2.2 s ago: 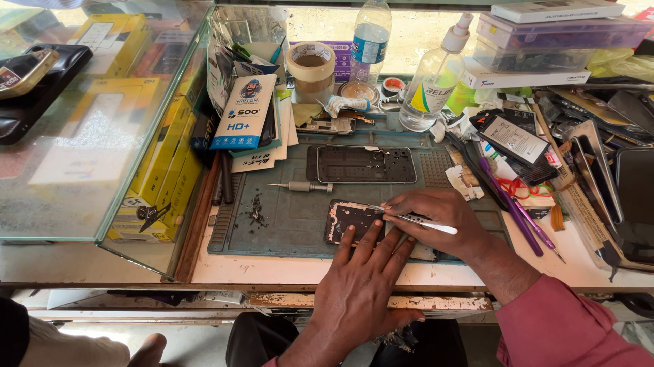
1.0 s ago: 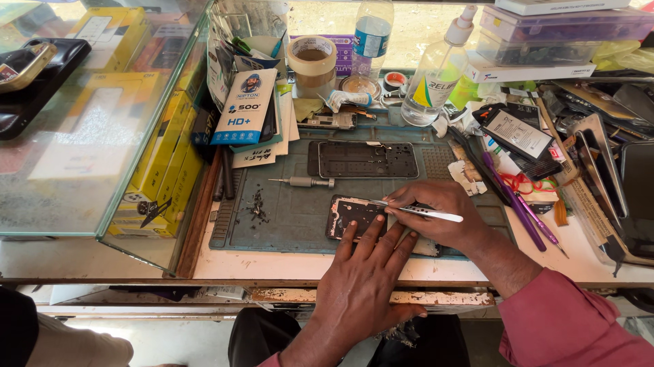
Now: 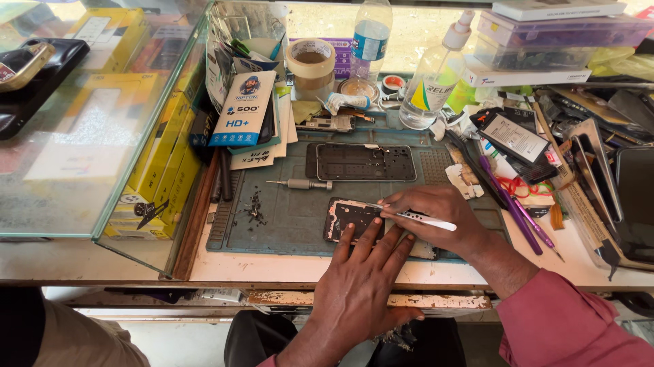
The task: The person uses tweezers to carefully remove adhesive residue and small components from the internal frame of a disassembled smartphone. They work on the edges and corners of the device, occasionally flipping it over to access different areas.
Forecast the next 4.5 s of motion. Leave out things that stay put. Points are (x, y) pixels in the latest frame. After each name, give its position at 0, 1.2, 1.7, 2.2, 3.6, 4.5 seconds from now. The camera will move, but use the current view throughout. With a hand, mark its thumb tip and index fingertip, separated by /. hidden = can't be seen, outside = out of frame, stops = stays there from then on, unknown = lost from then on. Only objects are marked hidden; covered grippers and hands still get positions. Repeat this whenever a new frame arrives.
metal tweezers: (414, 217) (415, 224) (412, 225) (414, 217) (429, 206) (463, 187)
left hand: (423, 320)/(403, 236) (416, 321)/(402, 238) (417, 324)/(399, 238) (419, 325)/(402, 238) (392, 254)/(369, 210) (322, 233)/(303, 204)
right hand: (390, 219)/(390, 211) (398, 222)/(385, 212) (392, 226)/(380, 216) (389, 219)/(395, 212) (401, 215)/(407, 207) (427, 194)/(426, 182)

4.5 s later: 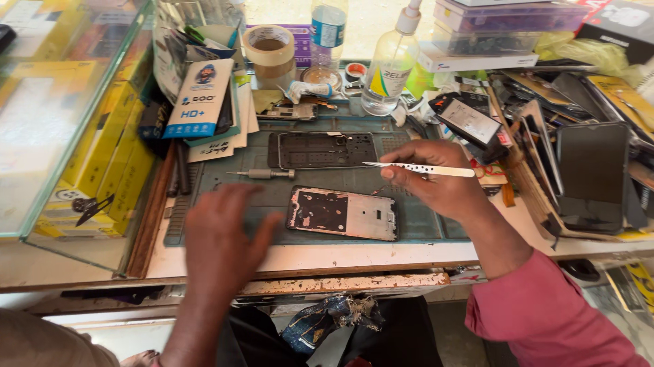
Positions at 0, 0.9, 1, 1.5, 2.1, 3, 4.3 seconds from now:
metal tweezers: (421, 168) (447, 206) (446, 208) (436, 207) (439, 206) (438, 209) (423, 205)
left hand: (282, 220)/(261, 191) (371, 303)/(368, 211) stops
right hand: (386, 177)/(386, 165) (417, 203)/(414, 195) (417, 204)/(413, 195) (409, 203)/(408, 191) (409, 202)/(408, 191) (409, 204)/(408, 194) (392, 203)/(391, 191)

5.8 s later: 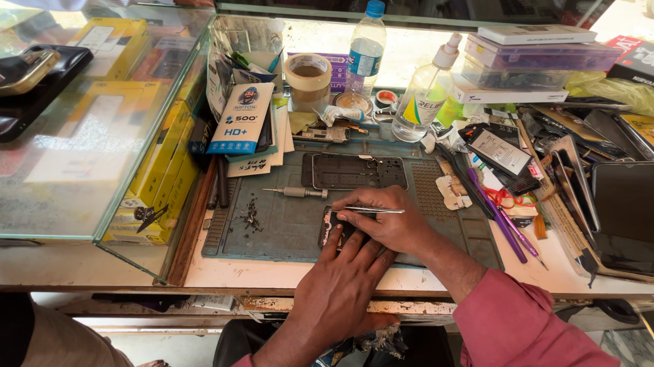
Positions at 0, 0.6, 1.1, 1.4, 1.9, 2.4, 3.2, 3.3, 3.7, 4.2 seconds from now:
metal tweezers: (368, 210) (369, 214) (375, 222) (371, 225) (369, 229) (369, 237) (539, 239) (609, 259) (575, 342) (522, 321)
smartphone internal frame: (368, 233) (368, 233) (368, 233) (368, 233) (368, 233) (368, 233) (368, 233) (368, 233) (385, 237) (382, 235)
left hand: (396, 327)/(388, 242) (397, 328)/(388, 246) (396, 326)/(386, 247) (402, 328)/(397, 253) (402, 328)/(396, 254) (403, 326)/(396, 260) (409, 331)/(396, 248) (401, 307)/(395, 238) (369, 261)/(389, 206) (375, 260)/(384, 205)
right hand: (342, 217)/(338, 206) (342, 220)/(337, 210) (347, 231)/(339, 221) (344, 237)/(337, 227) (342, 239)/(336, 230) (343, 252)/(336, 241) (485, 239)/(480, 220) (557, 251)/(548, 231) (523, 337)/(513, 318) (481, 312)/(474, 294)

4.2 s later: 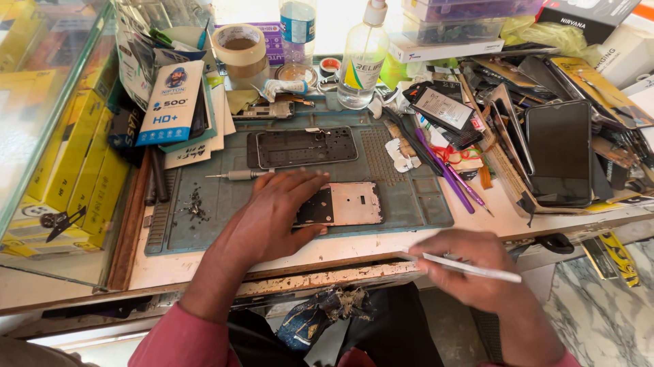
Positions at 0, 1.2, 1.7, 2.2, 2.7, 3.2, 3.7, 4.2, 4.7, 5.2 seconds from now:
metal tweezers: (462, 267) (437, 220) (438, 223) (437, 223) (432, 224) (402, 226) (373, 229) (434, 222) (442, 222) (423, 216)
left hand: (323, 231)/(326, 174) (314, 219)/(317, 176) stops
right hand: (427, 265)/(419, 249) (408, 218)/(406, 204) (407, 223)/(406, 213) (407, 227)/(408, 218) (401, 227)/(403, 220) (374, 231)/(374, 221) (348, 234)/(350, 224) (403, 225)/(406, 214) (411, 216)/(411, 210) (398, 201)/(397, 188)

